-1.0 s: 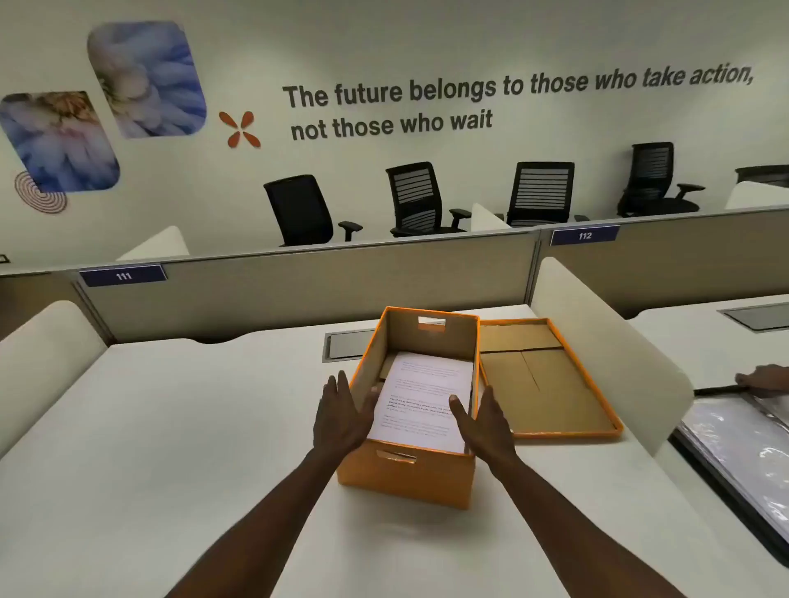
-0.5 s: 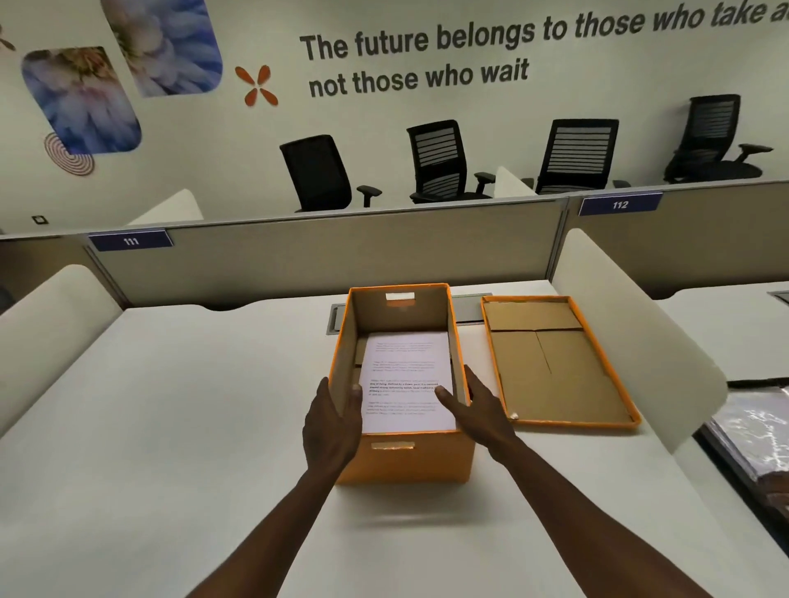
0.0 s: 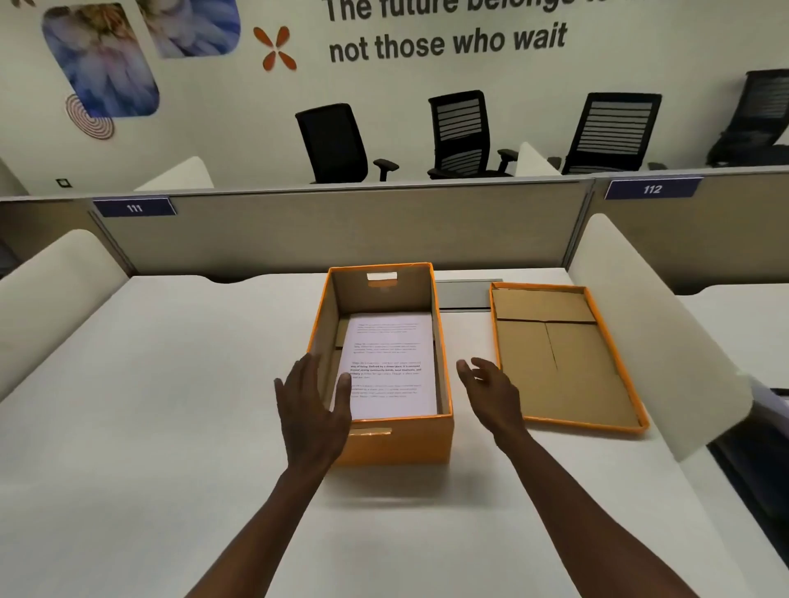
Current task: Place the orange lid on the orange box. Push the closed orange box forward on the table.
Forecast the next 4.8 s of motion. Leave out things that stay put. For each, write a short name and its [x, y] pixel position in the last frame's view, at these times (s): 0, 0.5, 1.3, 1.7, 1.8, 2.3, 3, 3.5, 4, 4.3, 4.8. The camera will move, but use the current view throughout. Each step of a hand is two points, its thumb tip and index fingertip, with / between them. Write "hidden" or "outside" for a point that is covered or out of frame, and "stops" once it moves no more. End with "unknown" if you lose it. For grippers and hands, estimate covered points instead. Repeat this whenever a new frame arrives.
orange box lid: [561, 355] [560, 353] [571, 342] [586, 276] [607, 245] [530, 201] [367, 289] [367, 335] [368, 333] [375, 337] [379, 342]
left hand: [346, 376]/[320, 358] [512, 426]/[515, 414] [532, 398]/[529, 382] [562, 400]/[548, 363] [576, 401]/[560, 364] [462, 287]/[458, 272] [304, 346]/[285, 314] [313, 380]/[299, 350] [314, 332]/[299, 318] [331, 285]/[319, 275] [339, 291]/[322, 278]
right hand: [457, 366]/[472, 360] [551, 425]/[540, 419] [553, 336]/[563, 331] [566, 299]/[582, 287] [579, 296]/[599, 282] [559, 272]/[582, 232] [430, 320]/[458, 291] [429, 359]/[448, 336] [420, 328]/[447, 306] [401, 286]/[420, 266] [398, 295]/[420, 277]

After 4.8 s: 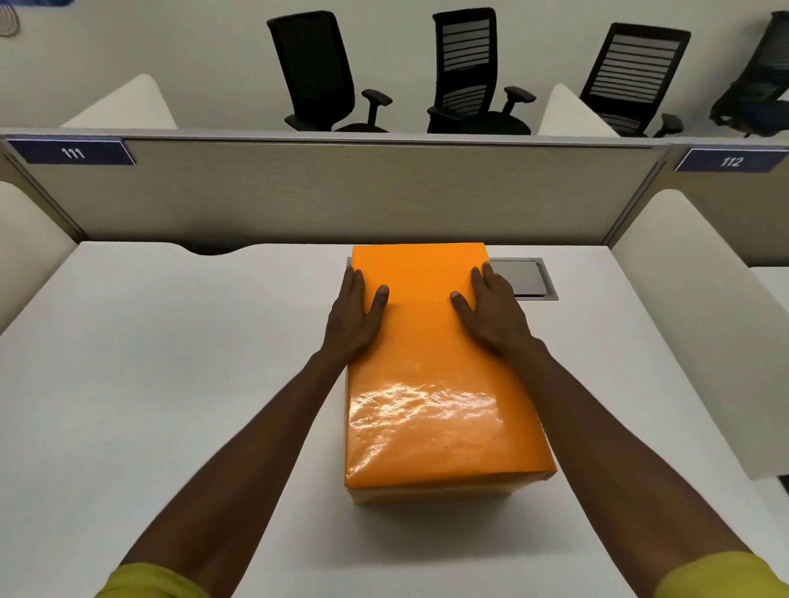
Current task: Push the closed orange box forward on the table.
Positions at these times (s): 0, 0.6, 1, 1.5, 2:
left hand: [383, 292]/[356, 270] [367, 243]/[365, 243] [361, 244]/[365, 261] [355, 343]/[333, 318] [397, 473]/[350, 386]
right hand: [456, 295]/[478, 270] [468, 255]/[472, 241] [474, 242]/[469, 246] [504, 340]/[529, 306] [499, 442]/[536, 387]

